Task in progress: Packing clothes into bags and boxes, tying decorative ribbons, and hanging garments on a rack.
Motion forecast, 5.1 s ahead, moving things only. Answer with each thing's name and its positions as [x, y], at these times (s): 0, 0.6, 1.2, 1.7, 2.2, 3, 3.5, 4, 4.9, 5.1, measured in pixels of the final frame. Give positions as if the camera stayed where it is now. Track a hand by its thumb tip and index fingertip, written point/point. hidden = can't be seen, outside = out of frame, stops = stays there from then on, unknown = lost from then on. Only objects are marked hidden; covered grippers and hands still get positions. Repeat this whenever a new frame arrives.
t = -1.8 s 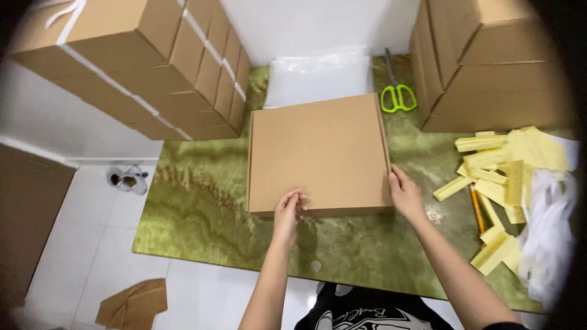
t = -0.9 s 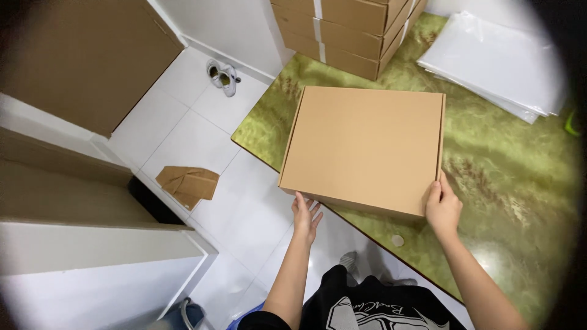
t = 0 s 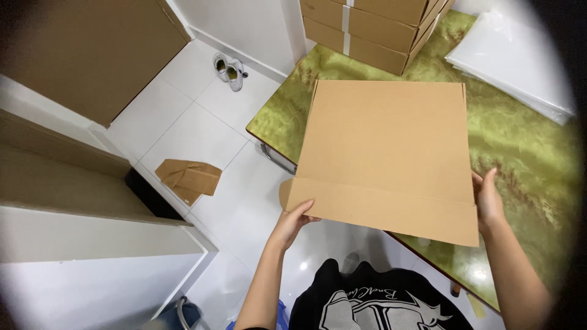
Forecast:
brown cardboard mailer box: [385, 156] [376, 130] [372, 120] stops
clear plastic zip bag: hidden [365, 157] [368, 154] [361, 156] [371, 144] [380, 179] [375, 220] [386, 236] [383, 235] [379, 235]
left hand: [312, 202]/[314, 191] [293, 27]/[303, 18] [336, 155]/[324, 132] [334, 192]/[321, 151] [322, 165]/[305, 131] [294, 144]/[290, 131] [299, 258]/[297, 254] [323, 294]/[318, 299] [319, 292]/[311, 302] [297, 286]/[290, 295]
right hand: [494, 169]/[461, 169] [448, 205]/[450, 183] [447, 206]/[446, 174] [419, 191]/[406, 162] [436, 157]/[442, 138] [473, 143]/[475, 125] [472, 289]/[465, 268] [368, 324]/[373, 294] [342, 308]/[339, 296] [414, 297]/[407, 293]

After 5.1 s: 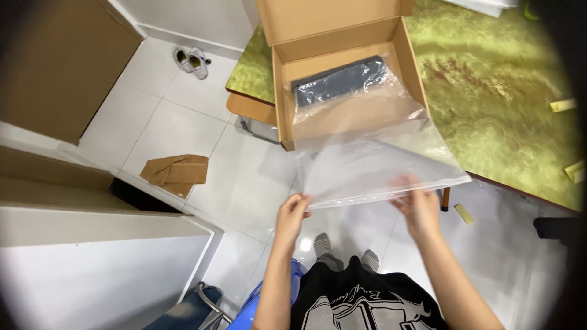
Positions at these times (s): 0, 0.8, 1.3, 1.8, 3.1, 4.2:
clear plastic zip bag: [369, 139] [363, 137] [369, 118] [366, 140] [381, 64] [328, 57]
black printed T-shirt: [339, 81] [339, 81] [339, 81] [339, 81] [345, 52] [400, 114]
left hand: [309, 198]/[305, 208] [359, 184]/[355, 176] [358, 141]/[346, 150] [307, 109]/[303, 120] [274, 49]/[282, 57] [200, 53]/[207, 46]
right hand: [408, 174]/[402, 178] [453, 177]/[443, 182] [370, 163]/[363, 160] [340, 113]/[343, 106] [347, 31]/[345, 37] [400, 100]/[395, 77]

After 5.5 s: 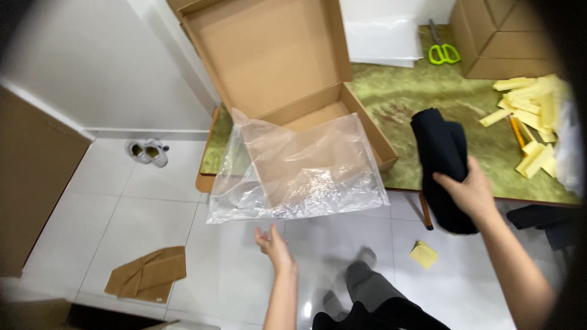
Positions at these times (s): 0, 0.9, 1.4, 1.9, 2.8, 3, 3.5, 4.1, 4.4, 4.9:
black printed T-shirt: [445, 170] [545, 232] [542, 249] [515, 221] [443, 197] [450, 219] [520, 263] [490, 233] [486, 236] [556, 267]
left hand: [272, 226]/[257, 229] [562, 241]/[523, 208] [559, 241]/[541, 224] [481, 203]/[461, 147] [440, 169]/[432, 171] [450, 176]/[438, 174] [489, 219]/[519, 200] [492, 194]/[493, 192] [477, 182]/[480, 182] [551, 238]/[562, 216]
right hand: [436, 177]/[455, 160] [573, 239]/[579, 220] outside [542, 213]/[527, 214] [484, 215]/[502, 182] [484, 222]/[488, 184] [510, 205]/[493, 219] [513, 273]/[557, 216] [566, 246]/[562, 236] [571, 217]/[545, 209]

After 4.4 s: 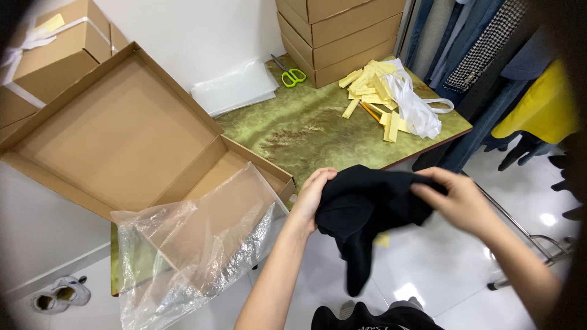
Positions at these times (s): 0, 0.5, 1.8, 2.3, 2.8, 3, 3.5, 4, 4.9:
black printed T-shirt: [369, 211] [414, 210] [410, 199] [464, 180] outside outside outside outside outside
left hand: [335, 175]/[337, 173] [389, 196]/[385, 176] [396, 162]/[398, 165] [501, 103]/[500, 117] outside outside outside outside outside
right hand: [416, 189]/[411, 182] [404, 168]/[391, 169] [441, 150]/[441, 137] [470, 194]/[471, 179] outside outside outside outside outside

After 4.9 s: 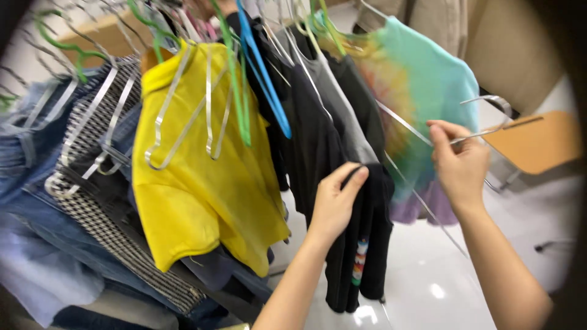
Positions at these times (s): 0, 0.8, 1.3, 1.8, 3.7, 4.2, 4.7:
black printed T-shirt: [360, 238] [407, 272] [380, 244] [375, 241] [408, 280] [437, 262] [465, 244]
silver wire hanger: [431, 151] [463, 168] [403, 198] [425, 182] [384, 206] [410, 162] [441, 108]
left hand: [365, 170]/[369, 175] [401, 186]/[402, 202] [308, 184]/[317, 202] [310, 200]/[317, 200] [326, 223]/[325, 221] [380, 201]/[361, 179] [345, 207]/[344, 193]
right hand: [435, 128]/[428, 126] [509, 131]/[498, 160] [445, 184]/[432, 207] [470, 153]/[459, 183] [502, 269]/[479, 266] unknown

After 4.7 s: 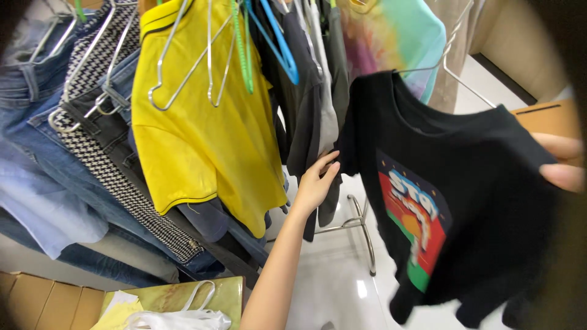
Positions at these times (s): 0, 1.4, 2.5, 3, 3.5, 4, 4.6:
black printed T-shirt: [449, 202] [356, 98] hidden hidden hidden hidden hidden
silver wire hanger: [445, 69] outside hidden hidden hidden hidden hidden
left hand: [337, 163]/[338, 151] [323, 174]/[334, 171] outside outside outside outside outside
right hand: [534, 169]/[493, 140] [349, 40]/[348, 21] outside outside outside outside outside

